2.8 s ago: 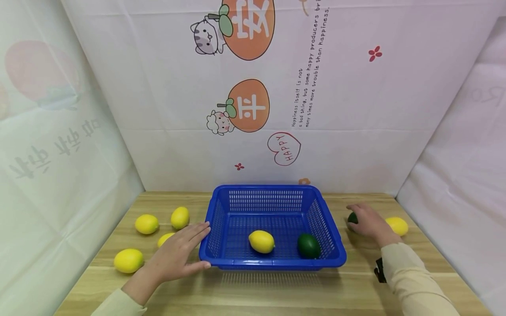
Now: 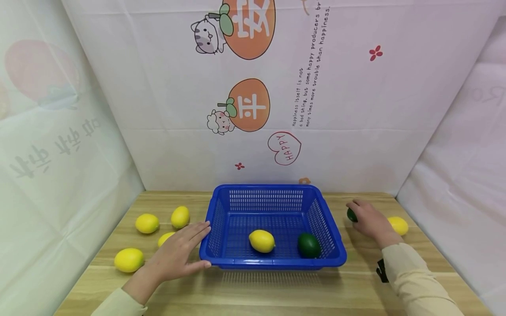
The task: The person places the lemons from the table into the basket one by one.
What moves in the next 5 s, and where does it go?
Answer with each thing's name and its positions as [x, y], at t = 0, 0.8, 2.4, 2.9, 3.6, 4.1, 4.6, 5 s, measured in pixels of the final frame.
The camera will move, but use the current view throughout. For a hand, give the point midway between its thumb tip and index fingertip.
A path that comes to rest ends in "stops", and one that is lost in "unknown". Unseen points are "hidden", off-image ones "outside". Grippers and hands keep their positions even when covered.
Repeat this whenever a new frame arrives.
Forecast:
dark green lime: [357, 216] [352, 208] [335, 196] [329, 196] [314, 201] [305, 205] [300, 209] [297, 213]
right hand: [355, 214] [351, 207] [334, 197] [325, 198] [311, 203] [303, 207] [298, 212] [294, 216]

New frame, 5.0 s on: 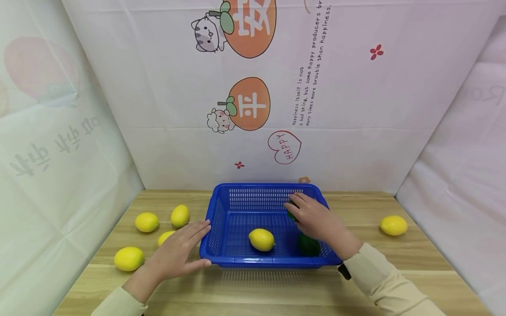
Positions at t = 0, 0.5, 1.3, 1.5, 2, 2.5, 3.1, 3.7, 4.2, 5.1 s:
dark green lime: [297, 212] [292, 218] [287, 225] [287, 226] [286, 227] [289, 231] [288, 231] stops
right hand: [294, 215] [290, 219] [284, 227] [284, 228] [284, 229] [287, 227] [291, 223] [303, 216] [323, 209] [360, 203]

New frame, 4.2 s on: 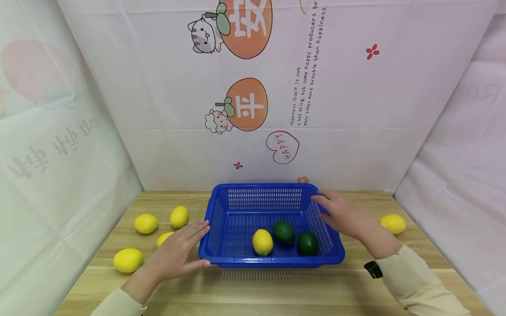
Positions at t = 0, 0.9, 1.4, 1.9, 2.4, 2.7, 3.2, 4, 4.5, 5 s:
right hand: [321, 208] [358, 202] [369, 203] [377, 210] [384, 218] [386, 221] [386, 224] stops

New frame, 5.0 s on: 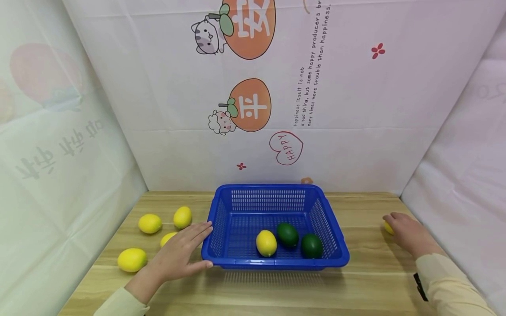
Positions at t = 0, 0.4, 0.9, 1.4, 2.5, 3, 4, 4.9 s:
yellow lemon: [395, 226] [395, 225] [394, 222] [393, 218] [380, 204] [374, 198] [359, 190] [342, 186]
right hand: [393, 227] [393, 227] [392, 223] [391, 220] [380, 206] [373, 200] [357, 191] [338, 187]

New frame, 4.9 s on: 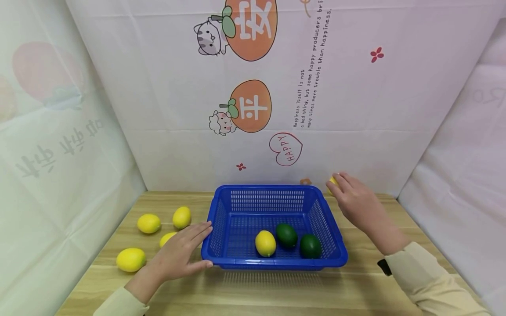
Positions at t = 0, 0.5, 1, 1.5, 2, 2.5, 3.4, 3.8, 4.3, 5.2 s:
yellow lemon: [341, 187] [332, 187] [320, 191] [313, 197] [308, 203] [305, 208] [305, 213] [289, 215] stops
right hand: [337, 188] [329, 189] [319, 191] [312, 199] [307, 206] [304, 210] [304, 216] [305, 215] [306, 214] [314, 211]

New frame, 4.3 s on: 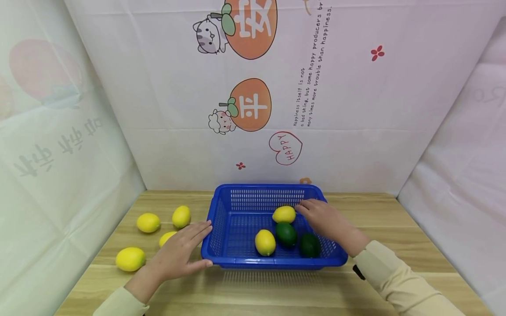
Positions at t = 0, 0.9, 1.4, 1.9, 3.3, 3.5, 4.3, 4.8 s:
right hand: [306, 213] [314, 210] [320, 210] [325, 220] [338, 245] stops

